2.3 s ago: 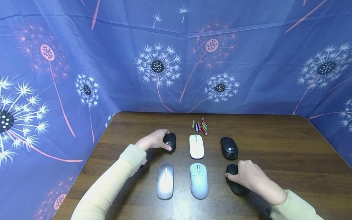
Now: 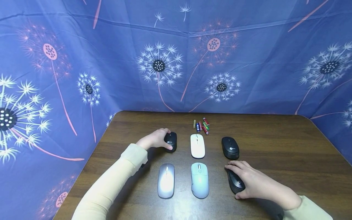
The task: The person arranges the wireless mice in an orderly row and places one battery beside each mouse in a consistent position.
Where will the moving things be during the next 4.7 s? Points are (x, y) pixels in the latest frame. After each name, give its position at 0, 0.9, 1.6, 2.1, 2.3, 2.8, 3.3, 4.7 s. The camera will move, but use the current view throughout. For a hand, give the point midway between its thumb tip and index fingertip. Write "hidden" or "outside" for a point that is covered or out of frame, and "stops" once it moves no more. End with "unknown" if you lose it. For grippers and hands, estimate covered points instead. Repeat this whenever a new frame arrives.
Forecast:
right hand: (235, 183) (233, 183) (232, 177) (232, 165) (231, 159) (226, 143) (219, 132) (206, 118)

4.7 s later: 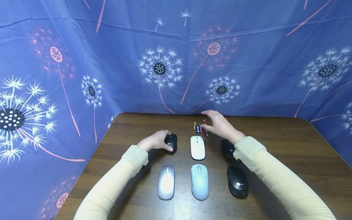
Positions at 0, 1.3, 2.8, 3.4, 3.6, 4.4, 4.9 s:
gold battery: (195, 125) (195, 125) (194, 124) (193, 121) (193, 120) (190, 129) (185, 135)
right hand: (205, 120) (197, 126) (198, 124) (196, 120) (196, 120) (192, 129) (187, 136)

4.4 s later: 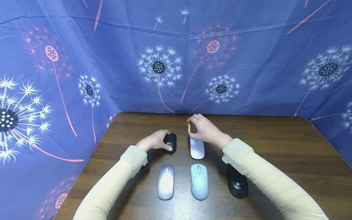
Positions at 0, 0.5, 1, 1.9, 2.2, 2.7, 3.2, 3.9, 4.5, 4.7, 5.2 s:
gold battery: (189, 128) (184, 134) (183, 140) (183, 146) stops
right hand: (192, 128) (186, 135) (186, 142) (186, 148) (185, 148) (185, 148) (185, 148) (185, 148) (186, 145) (189, 139) (197, 130)

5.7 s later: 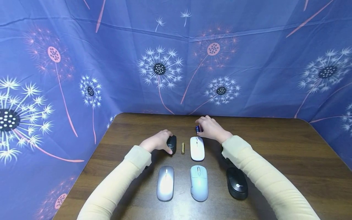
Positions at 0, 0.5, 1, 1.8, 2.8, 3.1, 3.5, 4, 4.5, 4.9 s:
blue battery: (197, 130) (198, 130) (198, 130) (198, 129) (200, 126) (201, 125) (203, 126) (207, 131) (209, 137) (211, 140)
right hand: (200, 129) (201, 129) (200, 130) (199, 131) (202, 127) (203, 127) (205, 128) (209, 133) (211, 139) (212, 142)

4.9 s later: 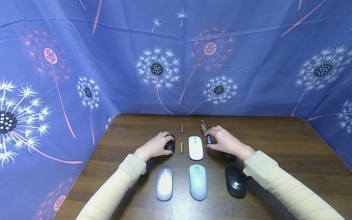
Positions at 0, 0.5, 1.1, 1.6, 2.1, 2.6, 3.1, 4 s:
blue battery: (209, 139) (209, 143) (210, 147) stops
right hand: (210, 141) (211, 145) (211, 149) (212, 150) (212, 150) (212, 150) (212, 149) (203, 135)

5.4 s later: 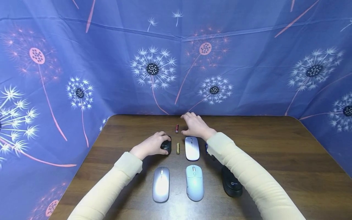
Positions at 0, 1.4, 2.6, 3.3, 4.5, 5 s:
red battery: (177, 128) (174, 127) (180, 123) (187, 118) (208, 114) (219, 117)
right hand: (185, 125) (179, 128) (183, 127) (189, 121) (211, 117) (223, 119)

